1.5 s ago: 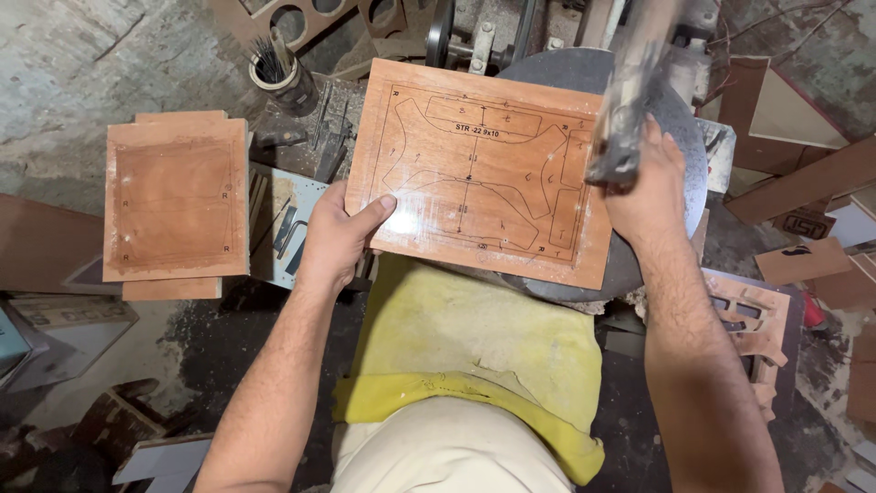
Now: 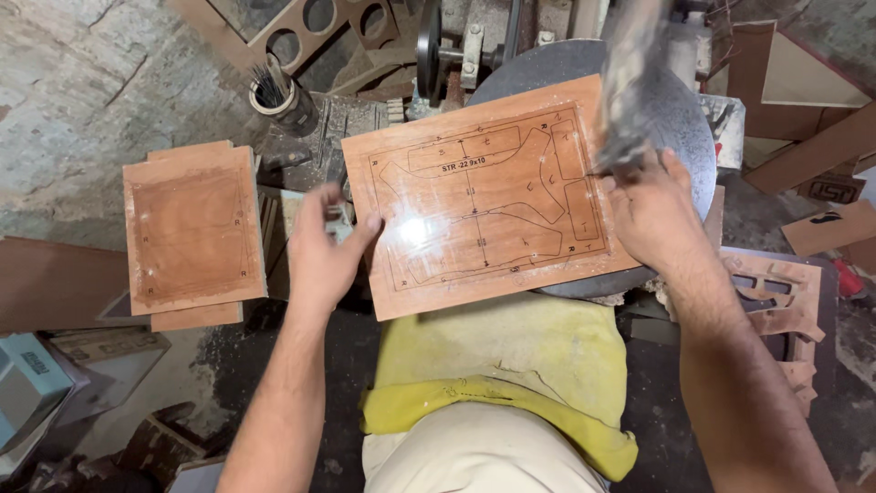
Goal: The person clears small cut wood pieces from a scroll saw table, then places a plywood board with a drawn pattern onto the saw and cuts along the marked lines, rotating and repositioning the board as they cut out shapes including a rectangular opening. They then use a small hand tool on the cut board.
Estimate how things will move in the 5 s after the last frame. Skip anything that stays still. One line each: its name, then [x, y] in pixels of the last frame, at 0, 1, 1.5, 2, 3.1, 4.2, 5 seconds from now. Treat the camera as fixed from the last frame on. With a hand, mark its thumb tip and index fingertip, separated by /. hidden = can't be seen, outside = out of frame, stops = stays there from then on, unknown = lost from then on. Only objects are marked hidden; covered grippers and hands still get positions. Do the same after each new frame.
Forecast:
plywood board with drawn pattern: [490, 197] [526, 262] [559, 278] [581, 280] [588, 275] [587, 261] [615, 259]
left hand: [376, 223]/[341, 194] [427, 280]/[419, 251] [466, 255]/[445, 232] [549, 170]/[558, 146] [549, 164]/[561, 143] [543, 159]/[555, 137] [537, 175]/[559, 154]
right hand: [612, 187]/[611, 176] [621, 171]/[621, 117] [610, 180]/[616, 152] [601, 162]/[613, 124] [605, 139]/[617, 113] [648, 269]/[672, 229] [671, 244]/[691, 202]

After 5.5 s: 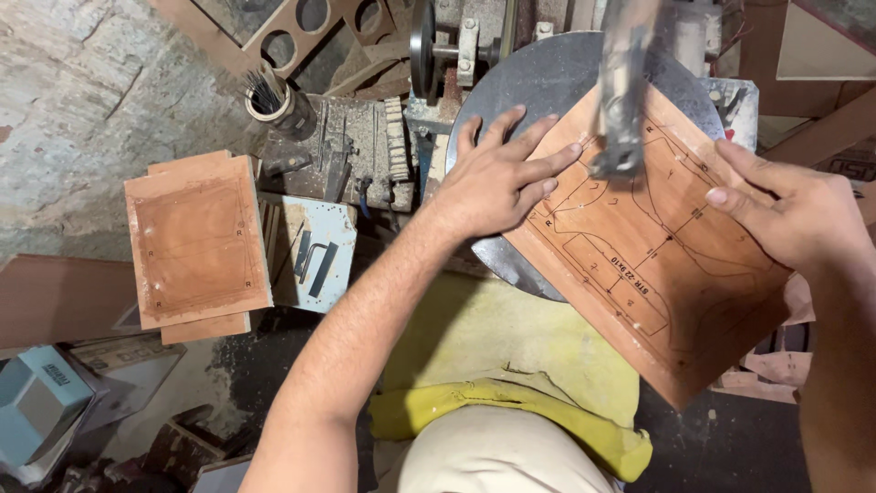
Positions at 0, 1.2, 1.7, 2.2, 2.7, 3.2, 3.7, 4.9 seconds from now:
plywood board with drawn pattern: [654, 241] [686, 183] [687, 176] [684, 177] [685, 174] [688, 172] stops
left hand: [550, 183]/[575, 153] [553, 209]/[559, 162] [554, 206]/[559, 159] [554, 211]/[557, 164] [555, 209]/[558, 160] [556, 206]/[558, 160] [557, 202]/[558, 152] [559, 202]/[559, 151]
right hand: [711, 189]/[730, 139] [637, 288]/[644, 220] [637, 285]/[647, 215] [635, 290]/[649, 221] [644, 290]/[651, 219] [642, 284]/[652, 215] [642, 275]/[649, 207] [647, 277]/[654, 207]

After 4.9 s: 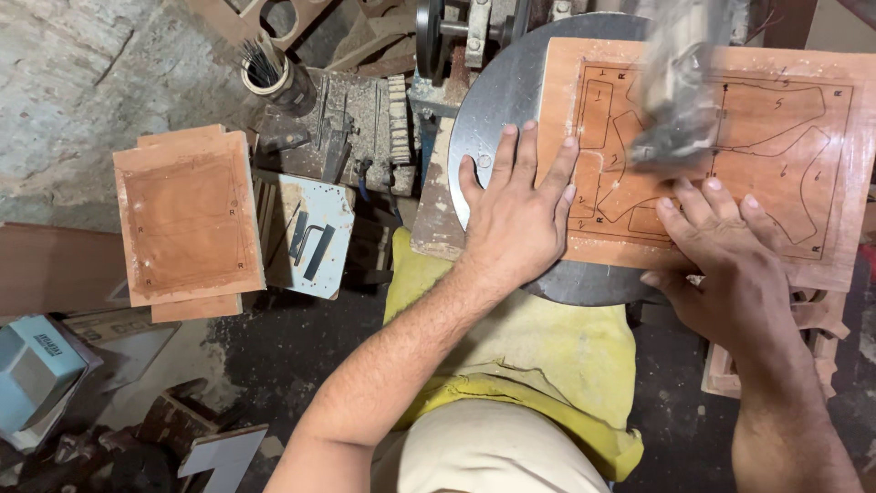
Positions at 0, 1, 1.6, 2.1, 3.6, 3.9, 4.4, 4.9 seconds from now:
plywood board with drawn pattern: [708, 163] [710, 151] [708, 143] [712, 136] [702, 119] [699, 121] [692, 99] [668, 82]
left hand: [567, 195]/[570, 141] [570, 183]/[573, 129] [573, 174]/[576, 120] [574, 168]/[576, 115] [570, 153]/[571, 99] [566, 159]/[566, 104] [564, 162]/[561, 105] [554, 176]/[555, 126]
right hand: [653, 277]/[667, 205] [654, 264]/[666, 193] [659, 257]/[672, 182] [655, 253]/[670, 179] [641, 232]/[662, 183] [573, 258]/[641, 208] [589, 246]/[653, 188] [595, 231]/[663, 166]

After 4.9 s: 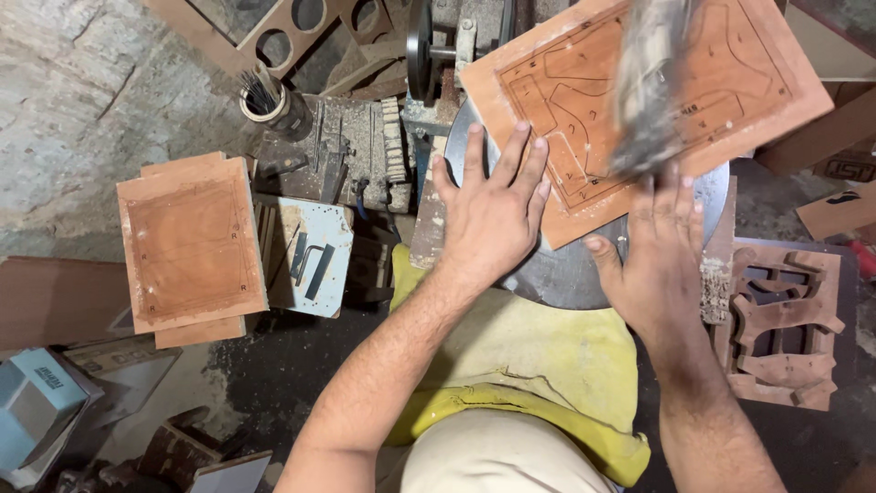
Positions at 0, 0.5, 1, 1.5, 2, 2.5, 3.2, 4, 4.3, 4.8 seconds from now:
plywood board with drawn pattern: [643, 96] [603, 73] [564, 68] [557, 66] [553, 62] [544, 58] [532, 58] [520, 69] [507, 76] [486, 108]
left hand: [543, 189]/[541, 141] [546, 210]/[541, 163] [560, 228]/[552, 180] [569, 234]/[559, 183] [571, 230]/[561, 178] [569, 224]/[558, 174] [564, 216]/[550, 167] [446, 124]/[446, 108] [438, 139]/[435, 124] [434, 183]/[424, 171]
right hand: [586, 238]/[646, 174] [598, 222]/[639, 142] [623, 215]/[624, 161] [628, 221]/[631, 165] [633, 212]/[625, 171] [621, 198]/[622, 151] [601, 200]/[608, 161] [605, 199]/[599, 174] [608, 194]/[609, 162] [616, 183]/[616, 166]

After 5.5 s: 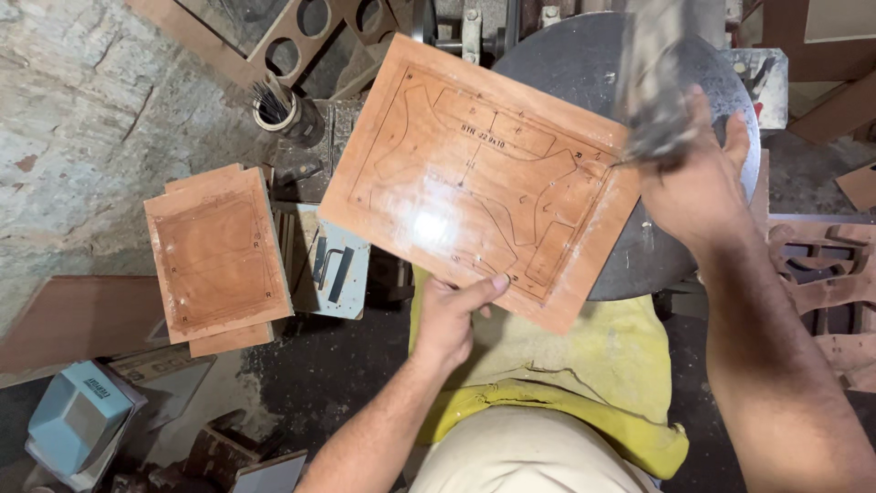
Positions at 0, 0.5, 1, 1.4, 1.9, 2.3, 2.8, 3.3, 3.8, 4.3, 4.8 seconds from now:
plywood board with drawn pattern: [482, 183] [493, 222] [503, 230] [502, 228] [500, 224] [499, 221] [502, 217] [499, 216] [498, 214] [509, 207] [498, 209]
left hand: [499, 281]/[490, 272] [567, 362]/[566, 366] [588, 197]/[577, 126] [584, 192]/[582, 128] [587, 182]/[583, 123] [589, 180]/[582, 119] [587, 173]/[580, 117] [583, 175]/[579, 115] [584, 173]/[579, 113] [437, 170]/[397, 115] [375, 244]/[391, 227]
right hand: [644, 154]/[635, 128] [626, 143]/[628, 114] [633, 136]/[634, 122] [622, 142]/[635, 116] [639, 128]/[647, 114] [640, 146]/[632, 106] [643, 123]/[647, 110] [708, 161]/[722, 140] [784, 144]/[802, 122] [586, 253]/[600, 204] [569, 336]/[588, 209]

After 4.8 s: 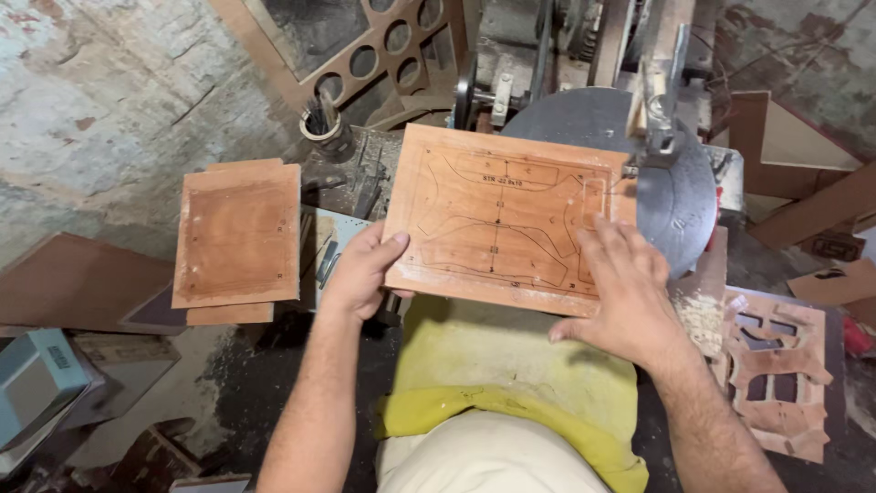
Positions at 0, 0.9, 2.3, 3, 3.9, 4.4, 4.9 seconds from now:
small rectangular wood cutout: hidden hidden [332, 252] [248, 256] stops
left hand: [401, 233]/[414, 225] [401, 219]/[417, 209] [342, 261]/[328, 275] [303, 220]/[285, 215] [624, 199]/[609, 195] [628, 200]/[614, 197] [618, 193]/[616, 186]
right hand: [554, 338]/[583, 229] [584, 321]/[570, 211] [587, 316]/[594, 262] [659, 264]/[679, 235] [716, 183]/[748, 143] [646, 128]/[679, 105] [648, 129]/[677, 112]

